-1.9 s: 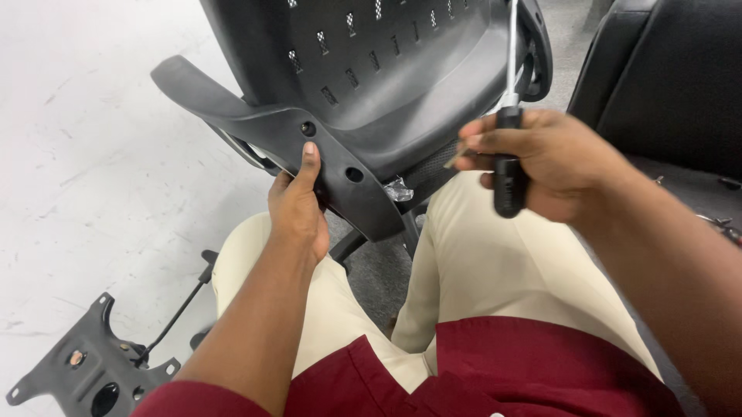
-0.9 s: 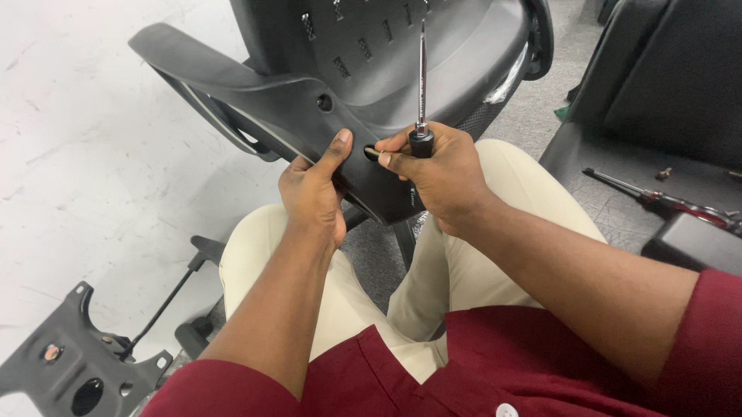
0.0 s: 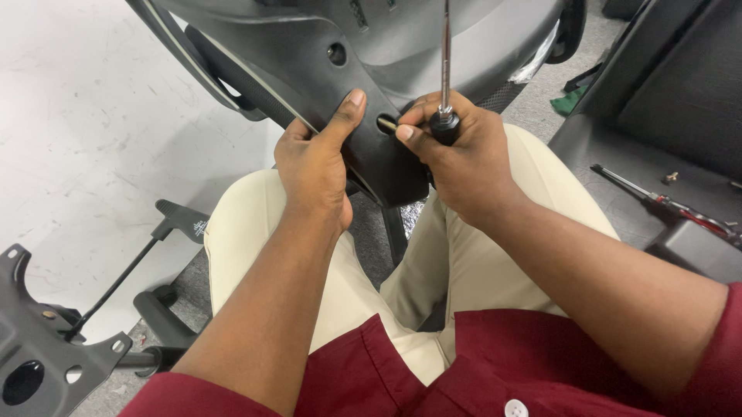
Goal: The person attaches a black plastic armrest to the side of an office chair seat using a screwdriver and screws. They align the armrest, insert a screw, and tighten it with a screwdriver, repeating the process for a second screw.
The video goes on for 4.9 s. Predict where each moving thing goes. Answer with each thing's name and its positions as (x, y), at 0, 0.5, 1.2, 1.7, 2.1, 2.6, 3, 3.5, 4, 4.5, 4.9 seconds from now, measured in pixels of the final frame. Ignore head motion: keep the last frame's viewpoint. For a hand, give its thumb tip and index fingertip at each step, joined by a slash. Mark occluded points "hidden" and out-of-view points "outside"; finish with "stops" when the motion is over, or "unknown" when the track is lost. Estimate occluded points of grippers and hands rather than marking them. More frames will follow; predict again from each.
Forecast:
black-handled screwdriver: (445, 116) (444, 111) (456, 118) (465, 121) (449, 109) (428, 131) (452, 173) (478, 196) (511, 201) (507, 193) (511, 192)
brass screw: (390, 124) (385, 129) (361, 122) (361, 122) (361, 122) (361, 122) (361, 122) (361, 122) (361, 122) (361, 122) (376, 140)
black plastic armrest: (301, 70) (308, 79) (277, 75) (277, 75) (277, 75) (277, 75) (277, 75) (277, 75) (297, 95) (306, 104) (311, 107)
left hand: (357, 98)/(349, 102) (360, 99)/(350, 103) (327, 179)/(338, 180) (378, 204)/(385, 210) (404, 220)/(404, 226) (410, 220)/(408, 225) (400, 219)/(398, 222) (351, 217)/(355, 226) (367, 124)/(347, 101) (374, 136)/(337, 97) (396, 134)/(324, 100)
right hand: (400, 131)/(404, 126) (394, 124)/(409, 125) (413, 135)/(425, 128) (418, 139)/(431, 131) (431, 145)/(435, 118) (444, 126)/(420, 120) (469, 197)/(455, 162) (503, 235)/(493, 192) (535, 233)/(531, 191) (533, 227)/(527, 186) (536, 215)/(533, 177)

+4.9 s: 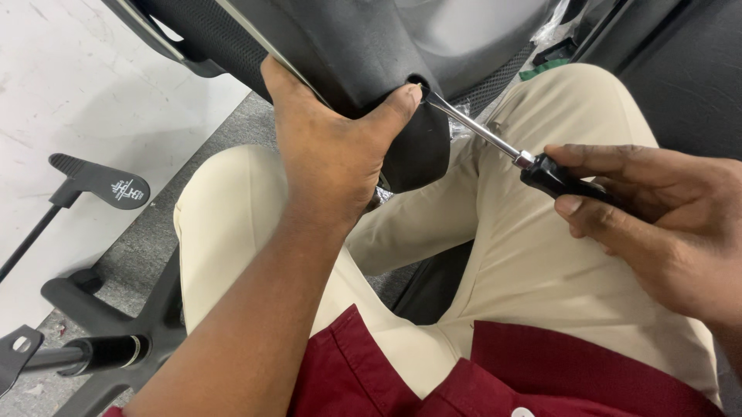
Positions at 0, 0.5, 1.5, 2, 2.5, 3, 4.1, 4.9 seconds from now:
black-handled screwdriver: (536, 169) (537, 172) (535, 170) (537, 167) (541, 170) (533, 176) (535, 167) (518, 172)
left hand: (414, 91)/(316, 40) (418, 93)/(310, 37) (412, 93)/(320, 39) (411, 87)/(328, 51) (403, 90)/(335, 66) (403, 99)/(325, 56) (403, 98)/(328, 62) (391, 91)/(317, 50)
right hand: (566, 196)/(562, 153) (571, 203)/(564, 158) (569, 200)/(564, 158) (572, 194)/(562, 157) (595, 176)/(554, 154) (589, 201)/(541, 182) (593, 161)/(547, 208) (568, 213)/(541, 181)

